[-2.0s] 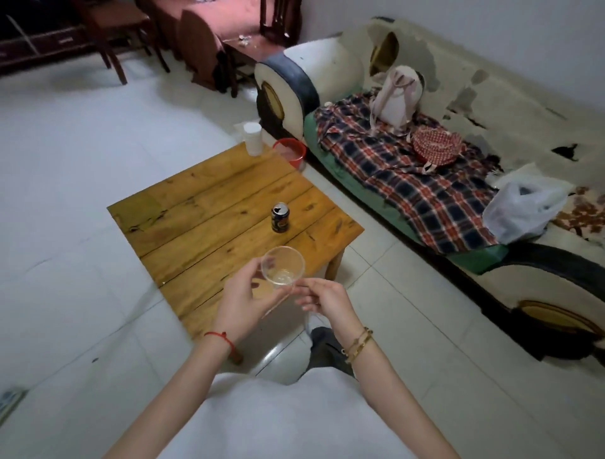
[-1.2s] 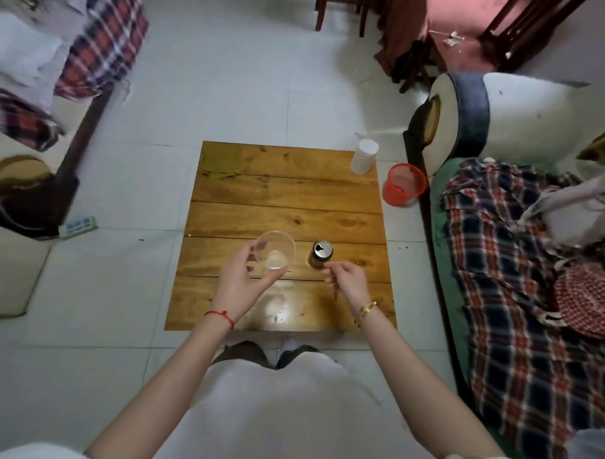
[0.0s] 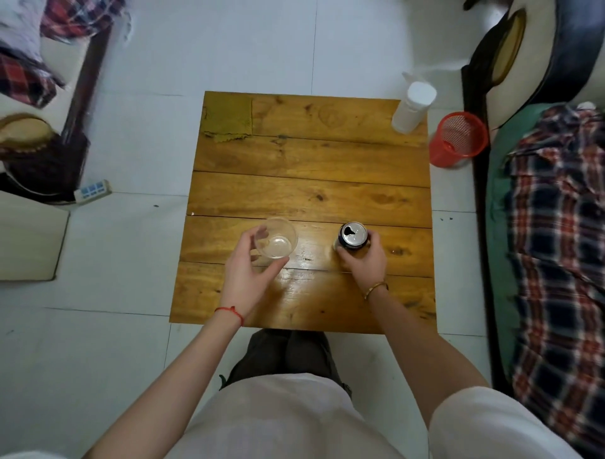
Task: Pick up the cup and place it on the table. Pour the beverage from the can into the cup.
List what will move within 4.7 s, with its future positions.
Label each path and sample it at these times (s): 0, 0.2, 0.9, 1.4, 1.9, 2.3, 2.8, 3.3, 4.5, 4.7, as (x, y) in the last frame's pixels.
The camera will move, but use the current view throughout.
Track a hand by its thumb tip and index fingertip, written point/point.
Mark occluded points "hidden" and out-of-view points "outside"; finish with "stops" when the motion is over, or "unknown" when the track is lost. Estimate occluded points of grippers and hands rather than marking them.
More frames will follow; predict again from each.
clear plastic cup: (276, 240) (274, 226) (283, 219) (281, 195) (281, 189) (278, 191) (278, 191) (280, 192) (285, 182) (287, 184)
blue Pepsi can: (352, 238) (365, 223) (386, 194) (377, 126) (373, 112) (376, 110) (382, 103) (387, 100) (399, 94) (400, 96)
left hand: (288, 258)/(266, 226) (286, 248)/(263, 212) (295, 248)/(271, 197) (298, 228)/(270, 168) (301, 222)/(269, 161) (297, 222)/(266, 163) (296, 222)/(265, 163) (297, 225)/(267, 164) (304, 217)/(270, 152) (305, 217)/(269, 153)
right hand: (336, 248)/(359, 235) (346, 238)/(373, 219) (362, 228)/(397, 166) (357, 182)/(390, 75) (358, 172)/(376, 49) (363, 168)/(382, 43) (371, 163)/(388, 37) (377, 163)/(397, 28) (397, 159)/(416, 22) (397, 164)/(417, 25)

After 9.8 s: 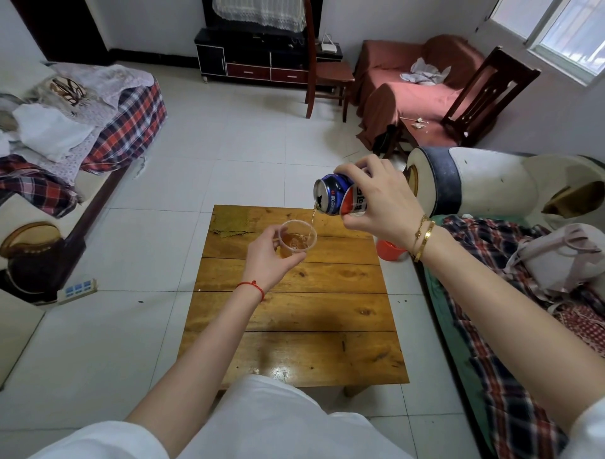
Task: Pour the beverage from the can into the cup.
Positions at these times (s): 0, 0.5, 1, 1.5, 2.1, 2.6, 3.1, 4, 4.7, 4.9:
clear plastic cup: (296, 239) (294, 239) (293, 240) (293, 242) (293, 244) (297, 246) (292, 242) (261, 294) (263, 308) (264, 306)
blue Pepsi can: (340, 195) (338, 192) (337, 191) (337, 193) (335, 197) (332, 209) (337, 219) (331, 283) (325, 294) (328, 291)
left hand: (307, 255)/(286, 227) (304, 254)/(284, 227) (304, 255)/(284, 226) (302, 258)/(283, 230) (303, 258)/(285, 232) (308, 258)/(289, 233) (305, 249)/(288, 228) (273, 296)/(259, 283) (278, 312)/(260, 299) (278, 316)/(253, 299)
right hand: (345, 215)/(342, 173) (343, 214)/(339, 171) (341, 212)/(338, 168) (342, 215)/(338, 170) (340, 216)/(335, 174) (332, 228)/(332, 190) (328, 233)/(340, 205) (323, 292)/(336, 279) (316, 303)/(329, 292) (318, 300)/(331, 289)

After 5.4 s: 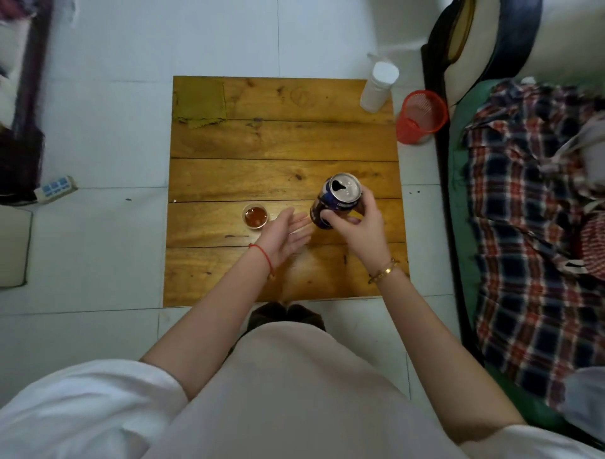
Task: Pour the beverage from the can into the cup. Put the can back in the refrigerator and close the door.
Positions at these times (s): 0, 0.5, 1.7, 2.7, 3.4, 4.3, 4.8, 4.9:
blue Pepsi can: (336, 200) (323, 219) outside outside outside hidden hidden hidden
left hand: (294, 211)/(307, 219) (301, 221)/(306, 230) outside/(217, 440) outside outside unknown
right hand: (325, 214)/(346, 186) (324, 229)/(340, 197) outside/(194, 454) outside outside unknown

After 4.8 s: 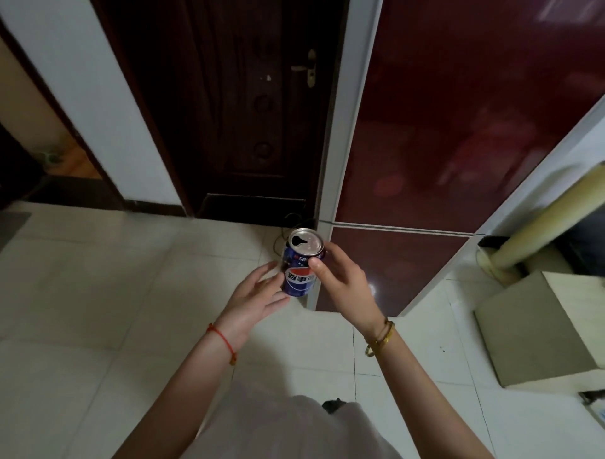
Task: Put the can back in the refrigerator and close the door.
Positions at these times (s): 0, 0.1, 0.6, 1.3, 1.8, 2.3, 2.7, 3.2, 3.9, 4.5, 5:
blue Pepsi can: (302, 262) (299, 243) (295, 196) (296, 142) (297, 136) (289, 153) (320, 179) (390, 219) outside outside outside
maroon upper refrigerator door: (458, 109) (458, 109) (458, 109) (454, 84) (474, 93) (483, 129) (492, 152) (563, 188) outside outside outside
left hand: (283, 276)/(281, 264) (292, 269)/(284, 242) (309, 232)/(293, 205) (306, 178)/(287, 153) (308, 176)/(293, 149) (303, 194)/(295, 165) (331, 223)/(330, 185) (388, 263)/(402, 220) (564, 354)/(582, 305) outside outside
right hand: (310, 259)/(311, 243) (308, 242)/(310, 227) (304, 204)/(306, 195) (325, 115)/(326, 94) (330, 128)/(334, 122) (348, 154)/(347, 150) (397, 199)/(397, 158) (506, 286)/(557, 241) outside outside outside

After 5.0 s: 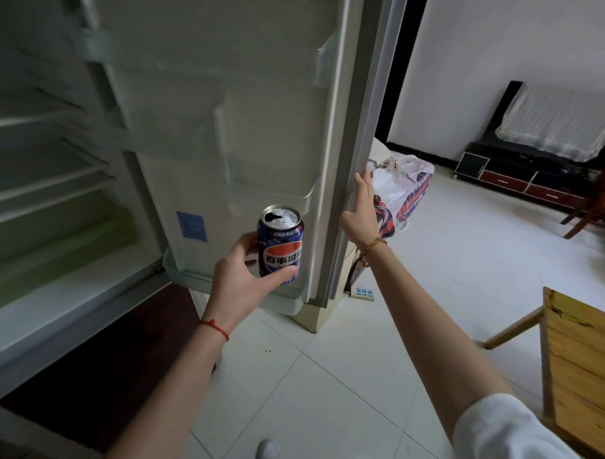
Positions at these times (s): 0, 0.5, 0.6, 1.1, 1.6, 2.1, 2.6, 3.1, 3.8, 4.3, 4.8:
blue Pepsi can: (281, 244) (289, 147) (289, 138) (286, 142) (292, 148) (314, 155) (314, 155) (314, 155) (314, 155) hidden hidden
maroon upper refrigerator door: (236, 151) (234, 135) (232, 137) (232, 137) (232, 137) (232, 137) (238, 141) (255, 157) (209, 189) (120, 208) (63, 183)
left hand: (295, 271)/(271, 238) (303, 182)/(277, 151) (299, 174)/(276, 142) (293, 173)/(279, 147) (295, 177)/(280, 151) (285, 178)/(277, 163) (324, 208)/(312, 182) (337, 235)/(314, 206) (286, 297)/(254, 270) (141, 364)/(68, 347) outside
right hand: (347, 218)/(356, 177) (356, 170)/(360, 159) (356, 157)/(354, 151) (330, 148)/(313, 143) (332, 148)/(316, 141) (378, 148)/(379, 137) (369, 160)/(370, 145) (373, 182)/(370, 161) (325, 217)/(312, 203) (189, 277)/(149, 260) outside

